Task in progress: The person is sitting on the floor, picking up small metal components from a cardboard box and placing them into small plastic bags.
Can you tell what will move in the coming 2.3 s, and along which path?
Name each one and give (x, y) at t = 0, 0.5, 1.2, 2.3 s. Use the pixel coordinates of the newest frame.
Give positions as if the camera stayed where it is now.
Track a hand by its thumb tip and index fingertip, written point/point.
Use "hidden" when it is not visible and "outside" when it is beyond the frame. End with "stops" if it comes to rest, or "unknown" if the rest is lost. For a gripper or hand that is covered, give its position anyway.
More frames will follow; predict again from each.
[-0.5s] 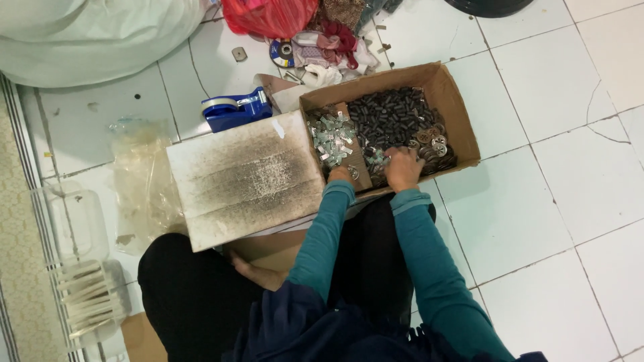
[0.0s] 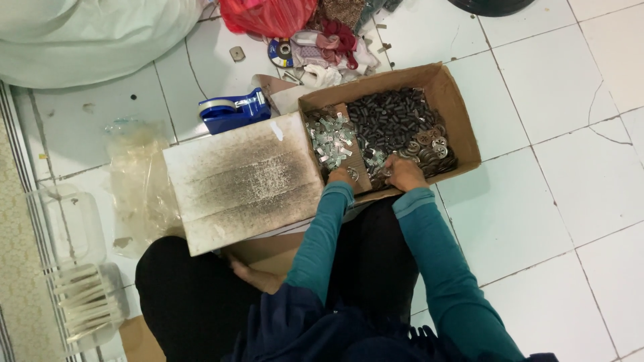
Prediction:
left hand: (349, 177)/(346, 175) (354, 176)/(349, 177) (357, 172)/(358, 161) (352, 174)/(353, 160)
right hand: (387, 181)/(388, 166) (389, 179)/(386, 164) (389, 163)/(387, 157) (380, 174)/(382, 170)

